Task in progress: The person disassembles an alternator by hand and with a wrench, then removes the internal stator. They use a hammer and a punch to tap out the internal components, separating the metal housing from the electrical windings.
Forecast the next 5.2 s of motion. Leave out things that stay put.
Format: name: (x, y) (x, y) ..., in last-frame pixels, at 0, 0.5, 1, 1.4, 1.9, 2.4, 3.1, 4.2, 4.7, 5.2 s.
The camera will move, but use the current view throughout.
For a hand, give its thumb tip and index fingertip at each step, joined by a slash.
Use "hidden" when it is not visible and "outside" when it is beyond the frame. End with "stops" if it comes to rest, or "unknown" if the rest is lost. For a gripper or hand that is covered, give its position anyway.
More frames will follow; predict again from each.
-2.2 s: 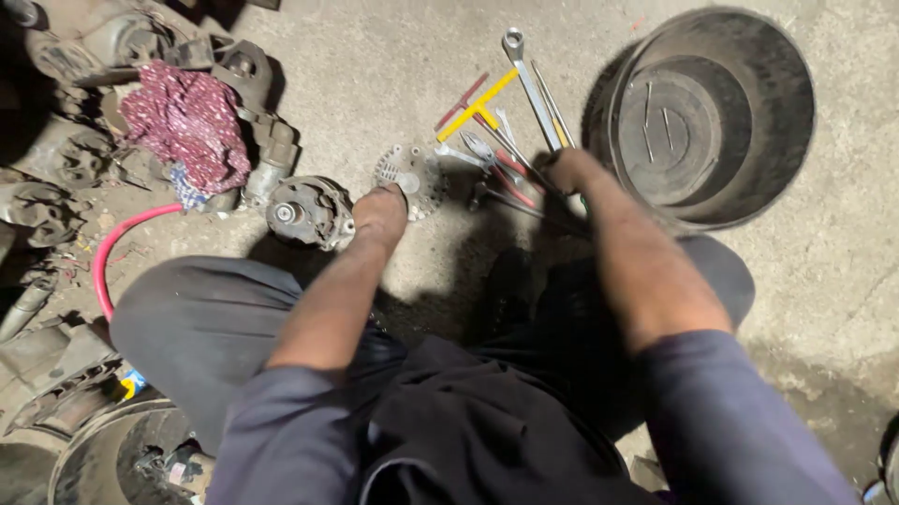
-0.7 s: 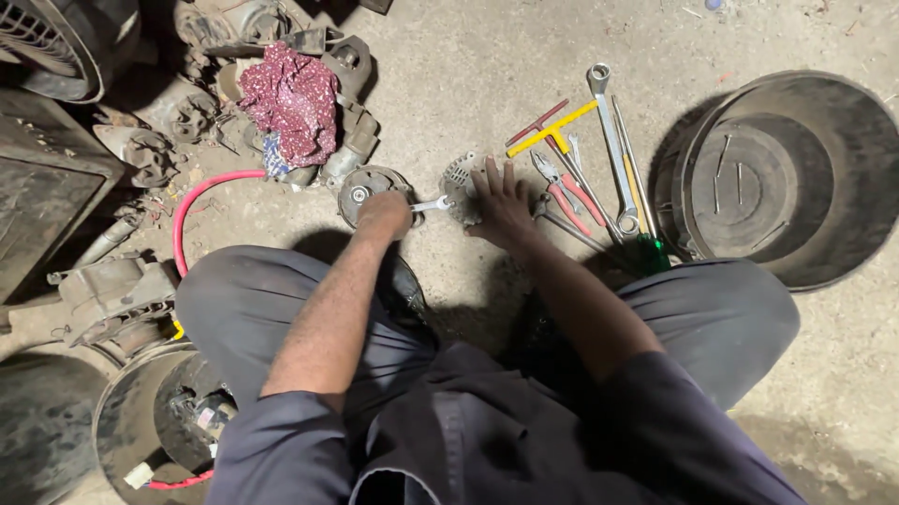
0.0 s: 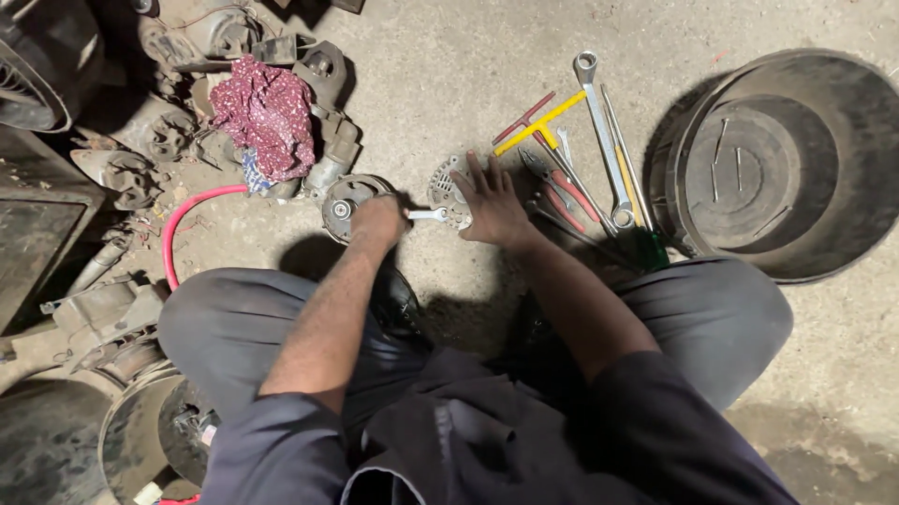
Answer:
small silver open-end wrench: (421, 215) (432, 197) (419, 190) (412, 194) (435, 206) (435, 209) hidden (459, 210) (535, 229) (518, 234)
left hand: (403, 214)/(392, 213) (417, 177)/(412, 167) (413, 174)/(404, 167) (405, 197)/(410, 199) (439, 208)/(425, 193) (427, 216)/(420, 207) (481, 181)/(478, 165) (418, 197)/(419, 184) (429, 189)/(428, 192) (441, 193)/(443, 197)
right hand: (464, 232)/(453, 168) (461, 237)/(454, 171) (461, 237)/(453, 168) (461, 237)/(453, 169) (463, 238)/(456, 171) (465, 234)/(459, 168) (464, 221)/(459, 168) (474, 231)/(484, 234) (550, 244)/(556, 241) (533, 233)/(545, 212)

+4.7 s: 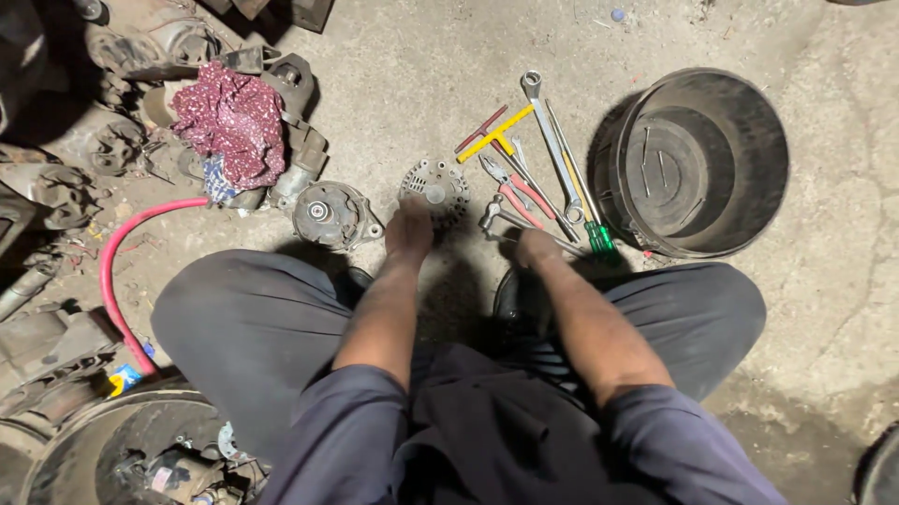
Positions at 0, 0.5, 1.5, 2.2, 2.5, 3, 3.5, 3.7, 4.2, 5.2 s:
grey metal alternator housing with stator: (434, 192) (434, 195) (460, 197) (469, 175) (490, 131) (463, 177) (454, 174) (456, 178) (462, 172) (467, 171)
small silver open-end wrench: (506, 240) (494, 243) (520, 260) stops
left hand: (417, 202)/(414, 207) (423, 210)/(424, 215) (433, 199)/(423, 218) (469, 165)/(471, 156) (505, 134)/(503, 108) (473, 173)/(467, 137) (464, 185)/(461, 148) (465, 184)/(463, 149) (477, 189)/(474, 154) (480, 189)/(478, 150)
right hand: (520, 252)/(523, 251) (507, 241)/(515, 223) (452, 207)/(472, 176) (513, 166)/(499, 166) (540, 147)/(534, 158) (540, 191)/(530, 180) (510, 192)/(506, 212) (515, 200)/(512, 193) (520, 192)/(507, 217) (524, 200)/(523, 197)

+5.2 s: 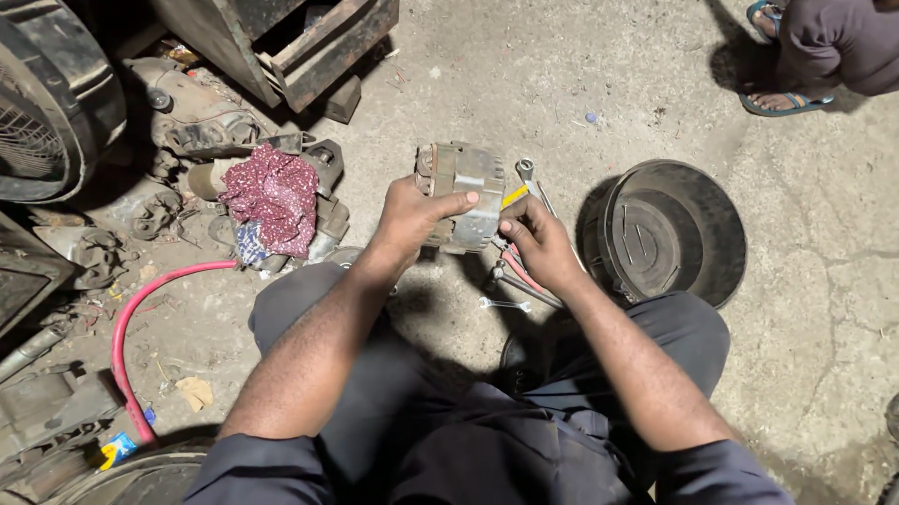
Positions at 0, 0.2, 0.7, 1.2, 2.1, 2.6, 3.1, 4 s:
grey metal alternator housing with stator: (461, 196) (464, 200) (458, 201) (472, 203) (471, 212) (467, 207) (476, 209) (478, 204)
left hand: (472, 202)/(470, 179) (474, 211)/(470, 190) (469, 201)/(468, 183) (486, 210)/(481, 188) (485, 223)/(481, 203) (483, 210)/(481, 190) stops
right hand: (503, 223)/(501, 224) (504, 215)/(494, 236) (498, 234)/(497, 223) (505, 255)/(511, 249) (504, 249)/(500, 247) (505, 253)/(511, 242) (508, 257)/(507, 252) (509, 241)/(501, 248)

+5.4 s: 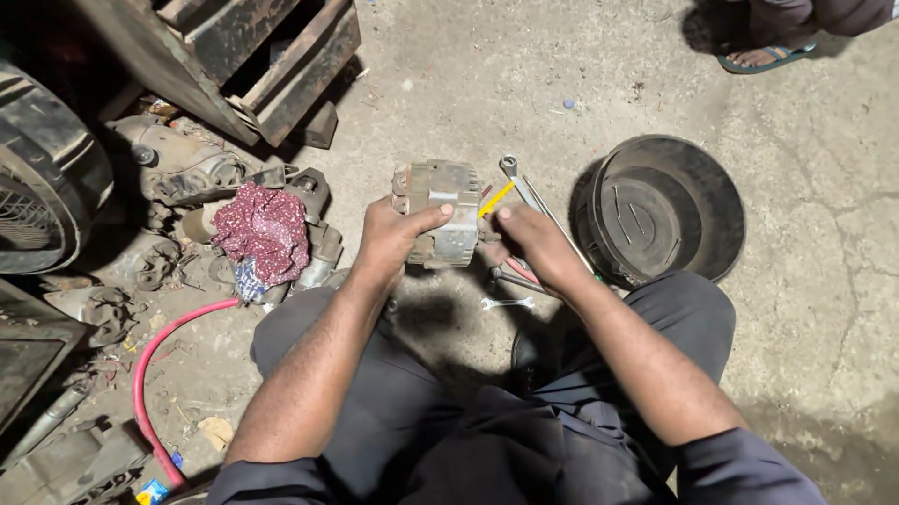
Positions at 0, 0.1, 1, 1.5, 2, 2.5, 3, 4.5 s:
left hand: (447, 213)/(441, 192) (446, 212)/(440, 192) (447, 218)/(441, 199) (448, 220)/(440, 201) (450, 222)/(445, 201) (452, 225)/(448, 203) (450, 222)/(444, 201) (456, 228)/(451, 207)
right hand: (500, 231)/(488, 230) (494, 239)/(485, 242) (494, 255)/(493, 250) (499, 244)/(489, 233) (496, 237)/(480, 247) (488, 246)/(487, 248) (490, 239)/(482, 252) (499, 246)/(484, 243)

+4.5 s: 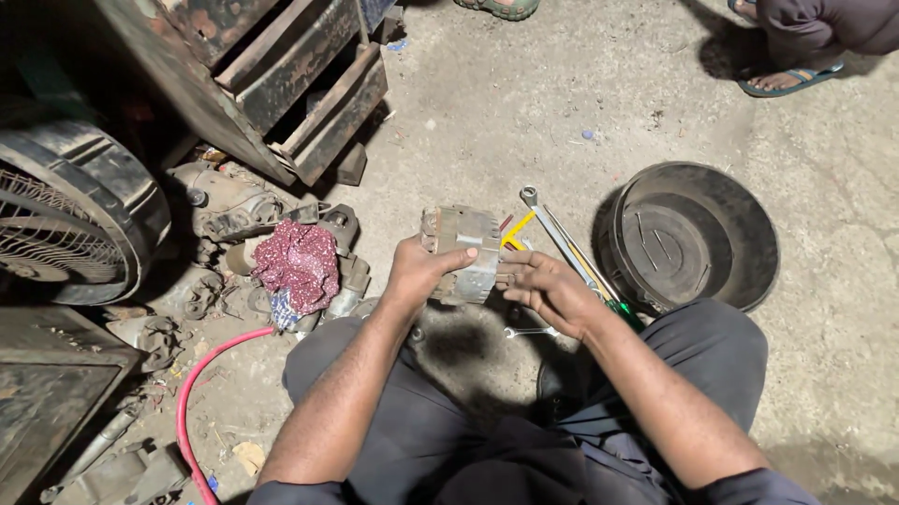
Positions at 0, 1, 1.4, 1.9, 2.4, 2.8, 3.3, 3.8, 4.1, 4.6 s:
grey metal alternator housing with stator: (462, 254) (465, 254) (467, 257) (468, 263) (467, 262) (477, 271) (472, 263) (475, 264) (473, 259) (462, 259)
left hand: (471, 257)/(467, 237) (476, 258)/(473, 239) (476, 262)/(474, 241) (479, 270)/(474, 249) (478, 269)/(473, 244) (485, 283)/(475, 264) (480, 269)/(477, 248) (482, 276)/(476, 254) (479, 266)/(475, 245) (471, 262)/(467, 241)
right hand: (515, 272)/(500, 270) (510, 278)/(502, 298) (522, 274)/(505, 296) (506, 308)/(503, 316) (507, 304)/(511, 318) (509, 317)/(508, 332) (511, 293)/(505, 313) (508, 307)/(508, 325) (513, 288)/(500, 297) (512, 281)/(503, 291)

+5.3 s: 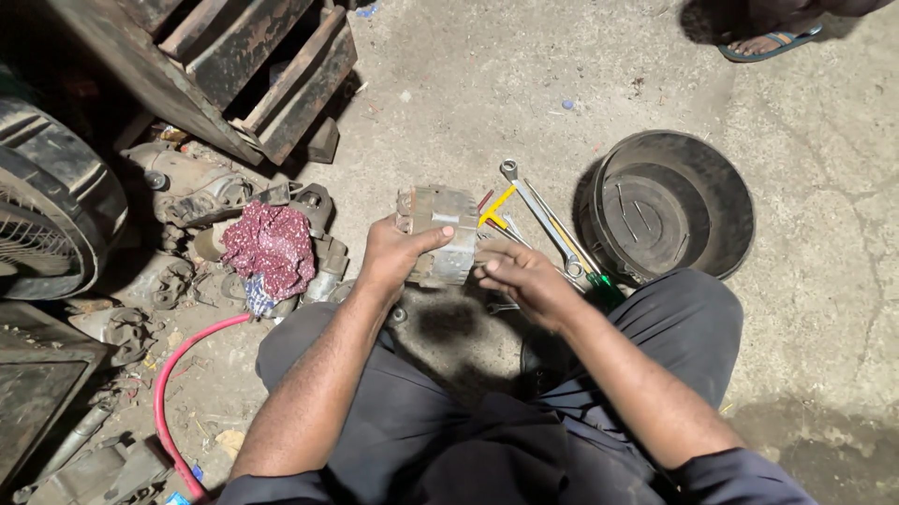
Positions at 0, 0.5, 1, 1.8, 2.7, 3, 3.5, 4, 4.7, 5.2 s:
grey metal alternator housing with stator: (440, 234) (440, 233) (442, 225) (419, 226) (442, 234) (442, 233) (418, 227) (418, 225) (424, 223) (425, 217)
ball-peen hammer: hidden (563, 268) (563, 268) (563, 268) hidden hidden (528, 284) (529, 289) (452, 223) (435, 223)
left hand: (448, 235)/(444, 216) (451, 232)/(446, 211) (452, 225)/(444, 206) (428, 217)/(420, 205) (424, 215)/(437, 213) (425, 208)/(442, 207) (428, 227)/(425, 209) (440, 237)/(433, 221) (460, 232)/(448, 215) (458, 225)/(446, 203)
right hand: (490, 263)/(479, 246) (478, 265)/(474, 256) (530, 235)/(520, 239) (644, 189)/(649, 186) (474, 236)/(449, 213) (472, 231)/(440, 215) (530, 283)/(539, 276) (532, 284)/(536, 273) (472, 246)/(464, 220) (460, 248)/(442, 220)

